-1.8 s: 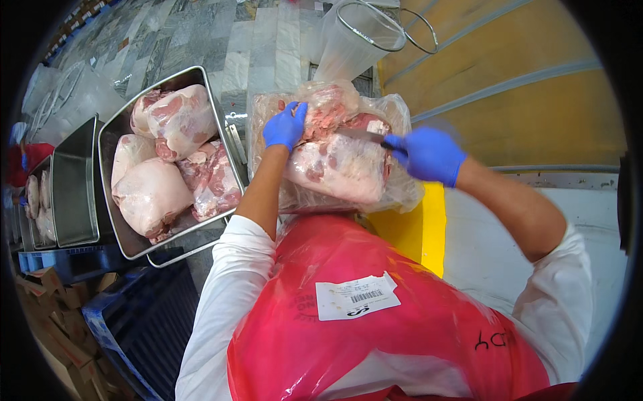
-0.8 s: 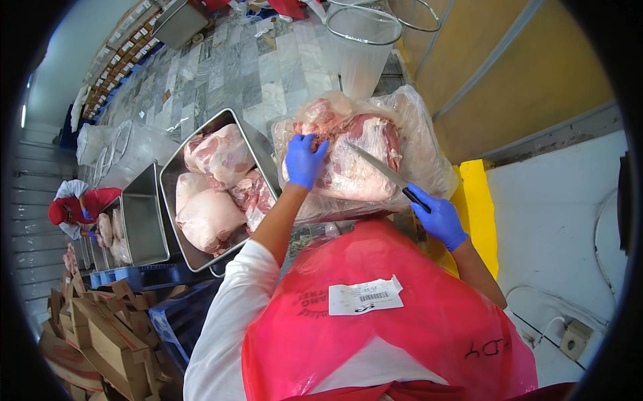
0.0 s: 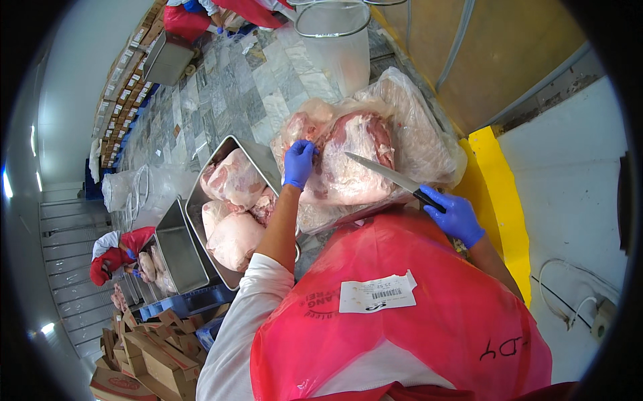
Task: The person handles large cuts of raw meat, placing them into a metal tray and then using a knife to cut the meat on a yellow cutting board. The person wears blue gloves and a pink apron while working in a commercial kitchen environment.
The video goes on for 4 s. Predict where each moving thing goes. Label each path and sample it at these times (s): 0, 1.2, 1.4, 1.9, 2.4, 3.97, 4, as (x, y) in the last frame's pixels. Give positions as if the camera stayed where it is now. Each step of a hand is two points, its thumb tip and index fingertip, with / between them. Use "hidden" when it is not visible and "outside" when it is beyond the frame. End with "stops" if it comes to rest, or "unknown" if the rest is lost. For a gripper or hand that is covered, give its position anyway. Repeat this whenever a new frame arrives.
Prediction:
long knife with black handle: (396, 178) (400, 182) (400, 181) (398, 182) (415, 194) (414, 177) (413, 176)
clear plastic meat wrap: (306, 125) (320, 111) (320, 111) (323, 106) (353, 104) (275, 120) (276, 120)
left hand: (313, 144)/(315, 145) (315, 119)/(316, 124) (319, 120)/(321, 124) (315, 110)/(305, 104) (358, 112)/(343, 103) (241, 98)/(243, 100) (244, 99)/(243, 103)
right hand: (427, 210)/(424, 187) (432, 214)/(428, 192) (431, 213)/(427, 191) (430, 215)/(426, 191) (441, 230)/(441, 206) (443, 214)/(443, 190) (443, 214)/(442, 190)

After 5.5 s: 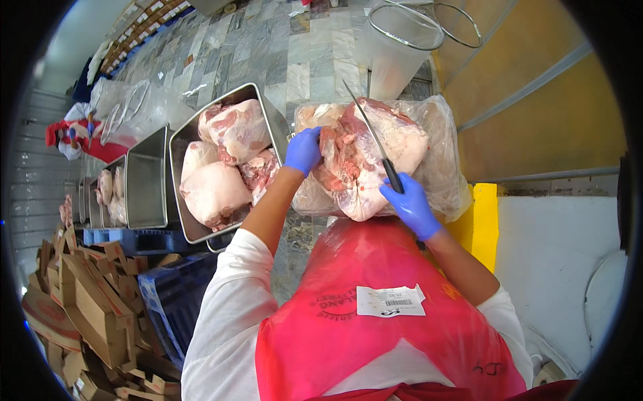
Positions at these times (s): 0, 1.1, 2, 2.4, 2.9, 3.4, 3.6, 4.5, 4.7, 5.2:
long knife with black handle: (376, 138) (340, 115) (335, 113) (334, 116) (334, 115) (335, 114) (336, 115) (358, 164) (356, 165) (322, 157)
clear plastic meat wrap: (313, 128) (306, 175) (302, 178) (299, 177) (302, 179) (302, 181) (303, 181) (306, 176) (315, 173) (320, 170)
left hand: (319, 142)/(321, 130) (302, 184)/(310, 186) (333, 194)/(327, 202) (327, 194)/(321, 194) (324, 168)/(329, 184) (318, 179)/(315, 194) (317, 184)/(315, 198) (322, 188)/(315, 181) (324, 191)/(322, 186) (319, 184)/(322, 183)
right hand: (381, 188)/(387, 180) (348, 160)/(361, 161) (346, 160)/(357, 157) (346, 160)/(357, 158) (345, 159)/(356, 158) (346, 157)/(358, 158) (346, 159)/(358, 159) (398, 190)/(398, 170) (399, 177)/(390, 155) (343, 148)/(338, 131)

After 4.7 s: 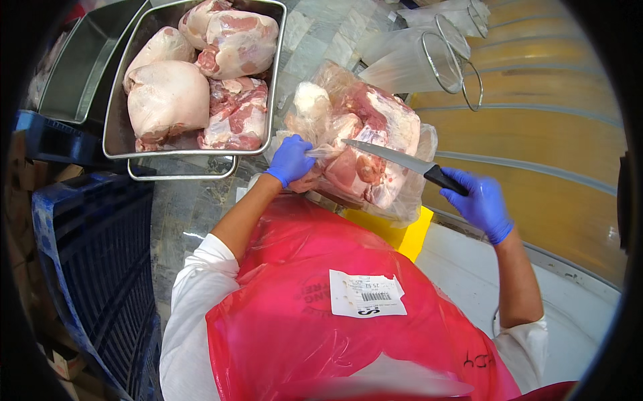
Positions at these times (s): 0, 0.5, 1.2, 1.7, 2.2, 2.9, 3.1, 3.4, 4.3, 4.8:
long knife with black handle: (407, 160) (401, 141) (407, 150) (403, 155) (396, 153) (370, 142) (395, 159) (400, 160) (396, 164) (403, 157)
clear plastic meat wrap: (309, 132) (315, 131) (318, 138) (306, 126) (320, 132) (322, 135) (325, 133) (315, 129) (313, 133) (311, 122)
left hand: (312, 155)/(309, 149) (308, 145)/(308, 144) (304, 138)/(308, 142) (290, 129)/(297, 130) (307, 131)/(311, 133) (315, 135)/(319, 138) (320, 138)/(319, 139) (310, 132)/(314, 137) (338, 139)/(332, 111) (334, 137)/(326, 135)
right hand: (447, 194)/(446, 173) (448, 157)/(444, 138) (443, 174)/(440, 154) (431, 180)/(432, 161) (446, 176)/(432, 156) (410, 153)/(397, 139) (432, 188)/(420, 165) (431, 192)/(423, 169) (420, 194)/(418, 174) (430, 185)/(427, 173)

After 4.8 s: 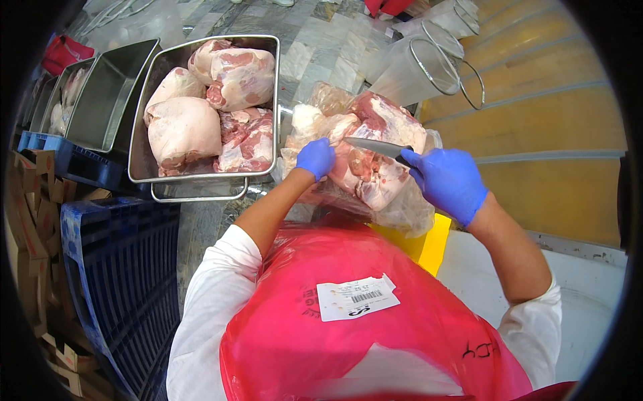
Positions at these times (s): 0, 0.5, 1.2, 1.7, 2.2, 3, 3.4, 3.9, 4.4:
long knife with black handle: (384, 148) (354, 141) (358, 146) (357, 143) (358, 142) (354, 135) (348, 122) (359, 136) (378, 165)
left hand: (332, 149)/(325, 149) (325, 164)/(328, 162) (341, 163)/(329, 163) (326, 163)/(324, 159) (320, 170)/(317, 166) (320, 178)/(318, 176) (322, 179)/(320, 179) (323, 181)/(322, 181) (325, 187)/(323, 185)
right hand: (417, 171)/(411, 160) (368, 168)/(370, 169) (359, 173)/(364, 174) (360, 171)/(367, 171) (380, 164)/(380, 159) (385, 134)/(385, 133) (374, 104)/(377, 104) (383, 127)/(379, 125) (412, 188)/(402, 168)

